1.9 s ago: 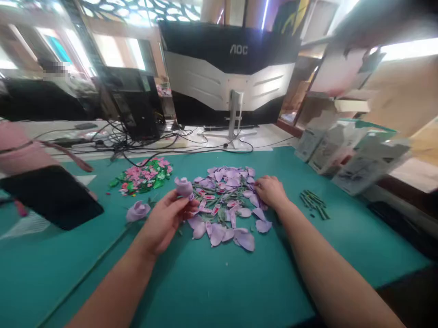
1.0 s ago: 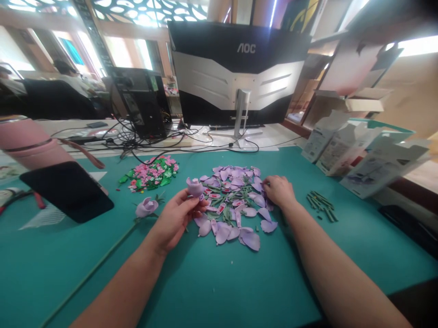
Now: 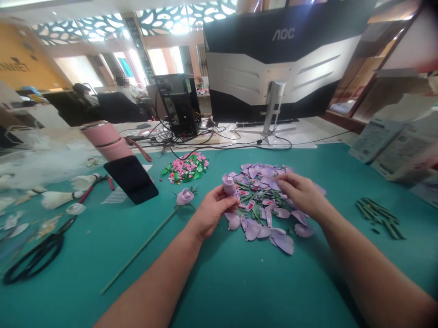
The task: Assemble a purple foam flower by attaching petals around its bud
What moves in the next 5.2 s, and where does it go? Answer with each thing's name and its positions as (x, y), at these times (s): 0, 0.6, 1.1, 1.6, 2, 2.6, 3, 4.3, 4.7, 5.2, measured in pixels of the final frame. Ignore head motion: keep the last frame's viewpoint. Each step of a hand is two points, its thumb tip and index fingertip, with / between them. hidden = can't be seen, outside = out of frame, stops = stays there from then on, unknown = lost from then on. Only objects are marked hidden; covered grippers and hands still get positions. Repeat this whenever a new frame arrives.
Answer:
purple flower bud: (229, 185) (237, 194) (242, 199) (244, 200) (245, 201) (241, 198) (239, 199) (243, 201) (241, 200) (228, 184)
purple petal: (273, 183) (255, 201) (255, 202) (255, 203) (254, 204) (252, 200) (251, 199) (249, 202) (248, 201) hidden
left hand: (240, 198)/(238, 189) (251, 207)/(249, 197) (253, 209)/(251, 198) (254, 209)/(253, 200) (253, 210)/(254, 202) (250, 210)/(248, 199) (249, 208)/(248, 197) (251, 207)/(251, 196) (249, 206)/(247, 195) (237, 196)/(237, 192)
right hand: (277, 182)/(275, 184) (258, 199)/(261, 196) (259, 200)/(261, 198) (258, 202)/(262, 200) (258, 201)/(262, 202) (255, 208)/(252, 191) (253, 205)/(249, 193) (250, 210)/(244, 196) (249, 209)/(246, 194) (298, 166)/(294, 164)

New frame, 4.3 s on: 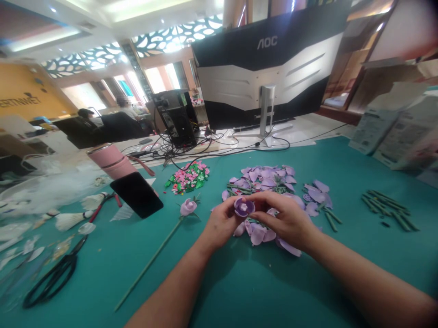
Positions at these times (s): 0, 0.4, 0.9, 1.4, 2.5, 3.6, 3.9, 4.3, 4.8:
purple flower bud: (244, 207) (242, 206) (228, 191) (224, 188) (228, 190) (232, 190) stops
purple petal: hidden hidden hidden hidden (274, 185) (247, 204) stops
left hand: (252, 212)/(252, 200) (251, 211)/(248, 200) (238, 202)/(238, 197) (234, 199)/(234, 195) (236, 201)/(236, 197) (241, 203)/(241, 197) stops
right hand: (251, 215)/(244, 201) (251, 214)/(246, 199) (294, 167)/(290, 164) (300, 182)/(299, 181) (279, 186)/(279, 186) (257, 209)/(254, 212) (257, 209)/(255, 213) stops

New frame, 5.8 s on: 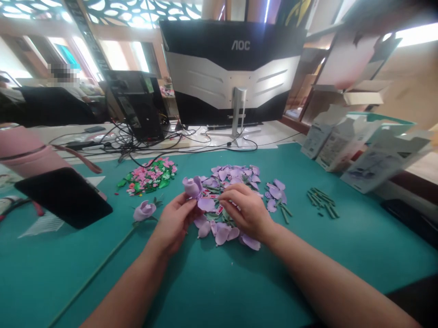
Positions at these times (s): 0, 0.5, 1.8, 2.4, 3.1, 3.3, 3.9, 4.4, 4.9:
purple flower bud: (192, 188) (190, 188) (193, 189) (196, 192) (198, 196) (202, 196) (204, 197) (208, 201) (210, 203)
purple petal: (207, 204) (204, 205) (206, 207) (208, 212) (208, 217) (211, 219) (212, 221) stops
purple petal: hidden hidden (235, 186) (228, 194) (219, 204) (219, 207) stops
left hand: (202, 198)/(201, 192) (200, 198)/(200, 192) (202, 200)/(203, 194) (203, 202)/(204, 197) (207, 203)/(207, 201) (209, 204)/(209, 199) (210, 205)/(211, 196) stops
right hand: (223, 202)/(218, 203) (261, 176)/(256, 176) (238, 188)/(236, 192) (231, 194)/(229, 198) (220, 202)/(226, 201) stops

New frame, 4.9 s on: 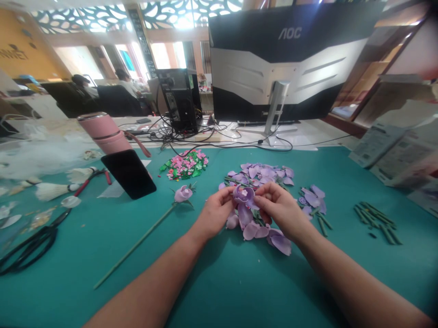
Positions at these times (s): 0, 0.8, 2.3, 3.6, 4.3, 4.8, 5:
purple flower bud: (244, 195) (239, 184) (234, 175) (236, 176) (237, 181) stops
purple petal: (244, 215) (240, 207) (217, 187) (217, 187) (218, 192) stops
purple petal: (254, 203) (250, 195) hidden hidden hidden hidden hidden
purple petal: hidden hidden hidden (322, 186) (268, 189) (249, 197) (247, 200)
left hand: (245, 199)/(246, 189) (240, 194)/(237, 189) (236, 188)/(231, 186) (235, 191)/(231, 185) (237, 195)/(234, 187) (233, 192)/(232, 186) (234, 192)/(234, 187)
right hand: (252, 196)/(258, 196) (253, 200)/(252, 196) (314, 168)/(309, 167) (322, 184)/(318, 188) (268, 185)/(265, 192) (250, 197)/(252, 196) (248, 201)/(250, 199)

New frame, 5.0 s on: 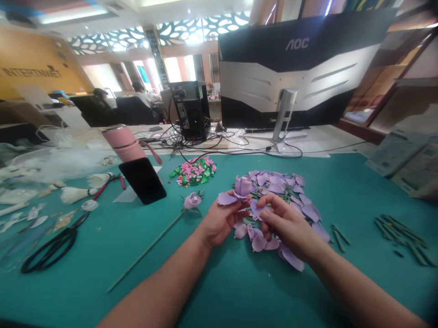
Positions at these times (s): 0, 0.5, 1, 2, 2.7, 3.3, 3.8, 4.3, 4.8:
purple flower bud: (243, 188) (245, 188) (246, 189) (248, 189) (248, 189) (249, 189) (251, 190) (255, 194) (254, 192)
purple petal: (227, 199) (228, 200) (229, 201) (230, 201) (230, 202) (230, 203) (231, 199) (237, 203) (235, 204)
left hand: (244, 200)/(243, 195) (247, 202)/(245, 196) (249, 203)/(245, 194) (250, 203)/(246, 195) (252, 203)/(247, 194) stops
right hand: (258, 210)/(260, 208) (257, 211)/(259, 210) (255, 212)/(260, 211) (255, 212)/(261, 210) (255, 213)/(260, 210) (256, 214)/(260, 211) (255, 209)/(257, 207) (265, 215)/(267, 211) (294, 190)/(291, 195)

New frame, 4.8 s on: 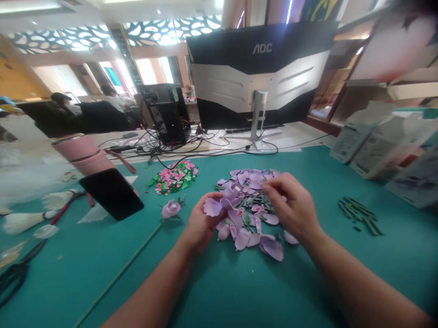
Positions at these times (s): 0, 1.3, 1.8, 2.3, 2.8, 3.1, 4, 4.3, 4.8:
purple flower bud: (231, 193) (223, 190) (221, 190) (223, 192) (226, 194) (227, 195) (232, 198) (230, 196) (227, 192)
purple petal: (213, 208) (203, 194) (201, 195) (202, 199) (203, 202) (204, 205) (206, 209) (205, 202) (206, 195)
purple petal: (235, 218) (220, 216) (220, 218) (224, 220) (227, 223) (227, 225) (231, 228) (228, 225) (223, 220)
purple petal: hidden (258, 189) (240, 206) (238, 209) stops
left hand: (229, 208)/(223, 197) (218, 202)/(219, 200) (215, 204)/(216, 200) (219, 205)/(220, 198) (222, 210)/(222, 197) (221, 208)/(222, 197) (221, 209)/(219, 201) (223, 207)/(224, 198) (222, 205)/(222, 197)
right hand: (265, 188)/(264, 192) (259, 187)/(263, 188) (244, 203)/(241, 200) (241, 203)/(240, 203) (241, 204)/(241, 203) (241, 204)/(242, 204) (240, 205)/(244, 205) (241, 201)/(241, 204) (234, 218)/(237, 212)

